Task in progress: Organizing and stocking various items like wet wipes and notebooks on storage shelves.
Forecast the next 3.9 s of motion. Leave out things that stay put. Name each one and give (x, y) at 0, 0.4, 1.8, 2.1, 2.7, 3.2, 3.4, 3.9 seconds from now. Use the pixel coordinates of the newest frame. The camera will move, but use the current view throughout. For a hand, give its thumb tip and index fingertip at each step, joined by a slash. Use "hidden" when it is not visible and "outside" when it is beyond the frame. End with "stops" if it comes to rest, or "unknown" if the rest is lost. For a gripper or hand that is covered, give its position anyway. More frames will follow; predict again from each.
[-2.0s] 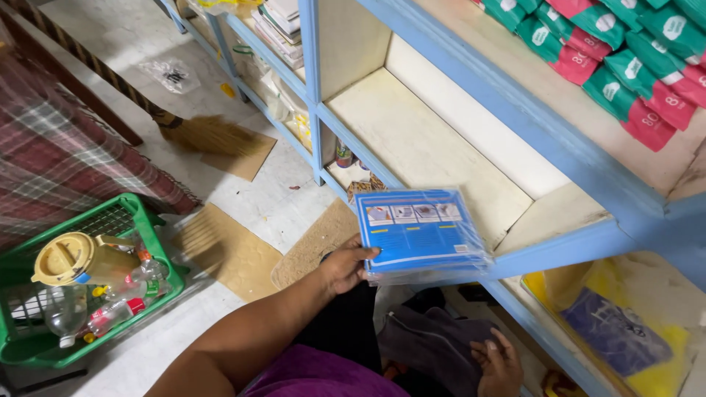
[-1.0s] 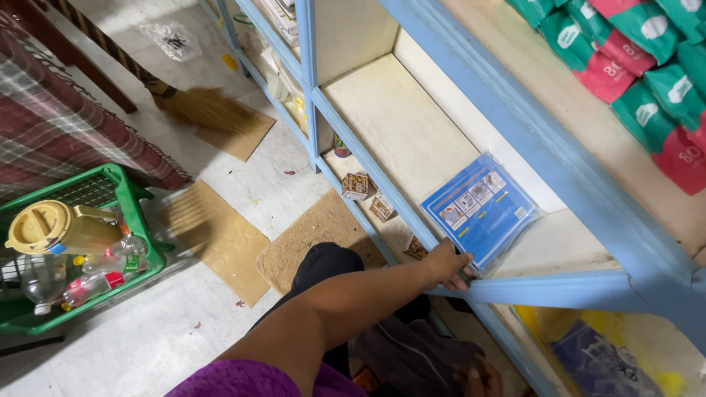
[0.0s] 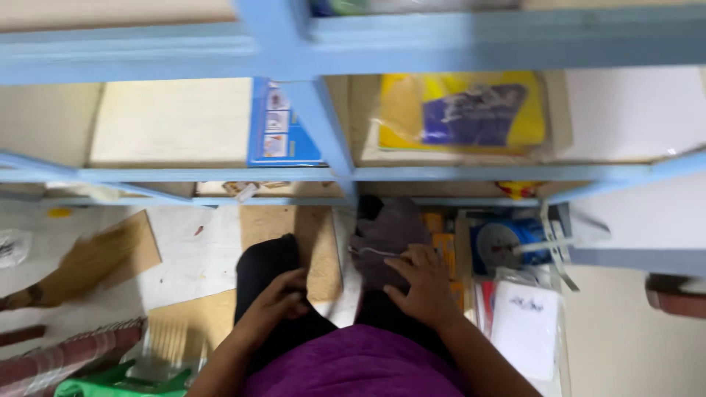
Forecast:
dark grey cloth: (388, 243) (423, 288) (415, 301) stops
wrapped white pad pack marked 25/PAD: (524, 325) (524, 325) hidden (555, 314) (444, 278) (422, 270) (430, 273) (427, 285)
left hand: (300, 296)/(304, 270) (328, 285)/(337, 267) (358, 325)/(369, 311) (359, 320)/(372, 306) (363, 299)/(368, 263) (364, 258)/(363, 231) (383, 299)/(387, 269) (394, 339)/(404, 296)
right hand: (394, 273)/(397, 252) (464, 358)/(464, 356) unknown

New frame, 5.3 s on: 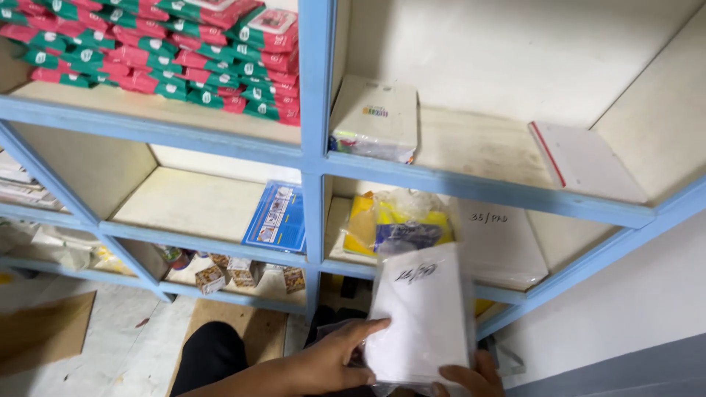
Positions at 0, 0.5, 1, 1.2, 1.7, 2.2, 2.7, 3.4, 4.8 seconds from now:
wrapped white pad pack marked 25/PAD: (420, 314) (593, 199) (592, 186) (582, 184) (584, 178) (582, 174) (581, 167) (616, 165) (580, 173)
left hand: (370, 382)/(385, 323) (515, 266)/(548, 212) (559, 215)/(573, 184) (555, 208)/(571, 178) (536, 207)/(573, 198) (552, 192)/(550, 189) (541, 184)/(545, 171) (540, 174)/(540, 162) (561, 227)/(553, 187)

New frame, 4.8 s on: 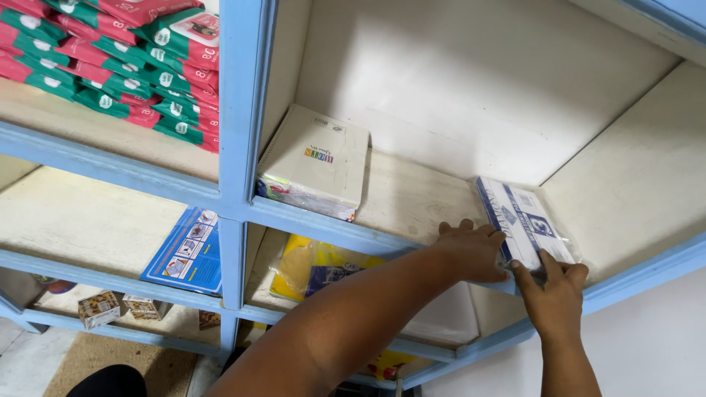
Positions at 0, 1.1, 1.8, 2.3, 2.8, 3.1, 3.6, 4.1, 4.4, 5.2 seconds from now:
left hand: (505, 282)/(500, 235) (315, 326)/(347, 307) outside/(232, 392) outside outside/(244, 390) outside outside outside/(253, 392) outside/(252, 391) outside/(250, 395)
right hand: (513, 264)/(541, 254) (514, 378)/(541, 365) outside outside outside outside outside outside outside outside

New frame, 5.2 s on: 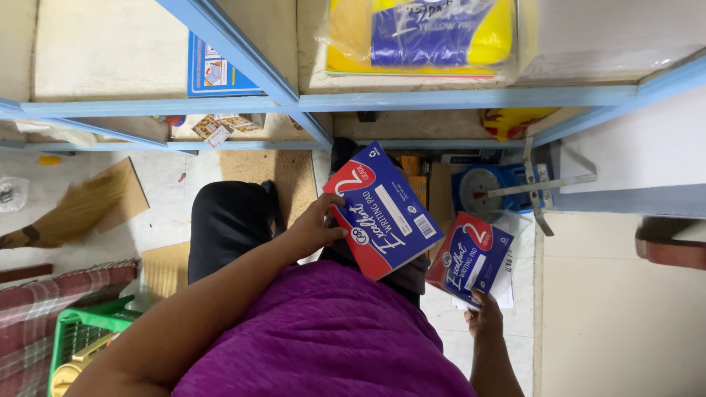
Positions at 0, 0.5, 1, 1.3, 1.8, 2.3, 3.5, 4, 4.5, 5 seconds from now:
single red and blue writing pad: (383, 211) (387, 202) (275, 187) (259, 202) (344, 240) (370, 215) (397, 213) (418, 191) outside outside
wrapped pack of red and blue writing pads: (474, 260) (490, 303) (183, 335) (75, 352) (145, 313) (184, 290) (47, 380) (296, 293) hidden hidden
left hand: (345, 234)/(342, 204) (350, 216)/(353, 187) (261, 188)/(265, 161) (248, 196)/(243, 169) (325, 206)/(328, 183) (350, 203)/(350, 180) (344, 265)/(364, 219) (371, 250)/(387, 197) (463, 188)/(583, 14) outside
right hand: (473, 289)/(475, 287) (563, 289)/(551, 269) (463, 247)/(457, 225) (429, 247)/(428, 224) (450, 230)/(460, 213) (444, 206)/(443, 212) (429, 260)/(426, 228) (449, 228)/(453, 217) unknown

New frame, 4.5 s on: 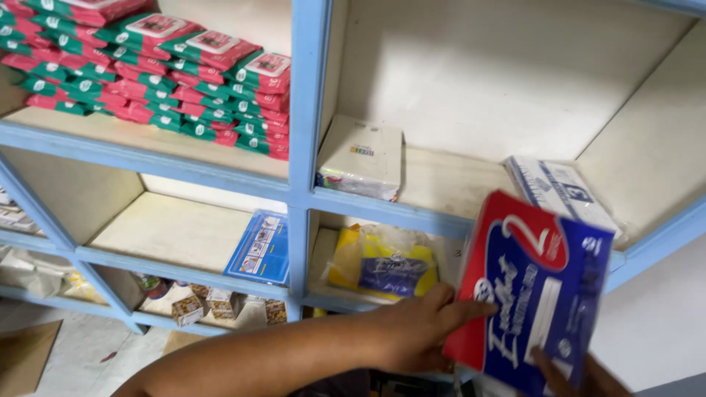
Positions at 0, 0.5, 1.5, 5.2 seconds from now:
single red and blue writing pad: (529, 292) (591, 202) (574, 188) hidden
wrapped pack of red and blue writing pads: (533, 300) (593, 211) (574, 197) hidden
left hand: (450, 376)/(491, 308) (547, 247)/(566, 201) (567, 231)/(571, 195) unknown

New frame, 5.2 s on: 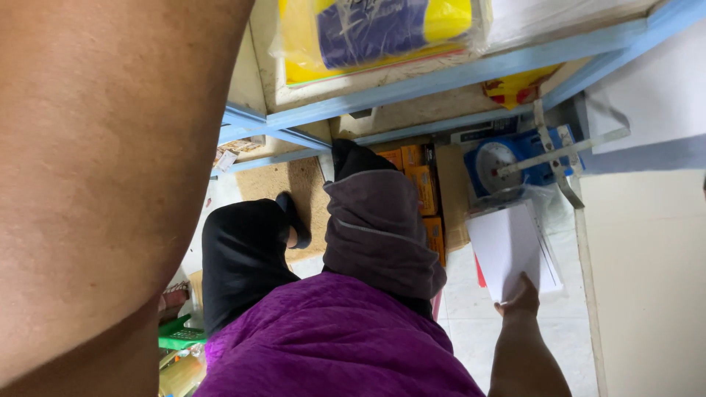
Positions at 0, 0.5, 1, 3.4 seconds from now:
loose white lined pads: (505, 250) (502, 241) (522, 259) (499, 272)
wrapped white and blue pad pack: (535, 248) (531, 246) (560, 225) (316, 247)
right hand: (522, 275)/(528, 286) (513, 267)/(513, 267) (539, 300)/(575, 275) (546, 294)/(565, 238)

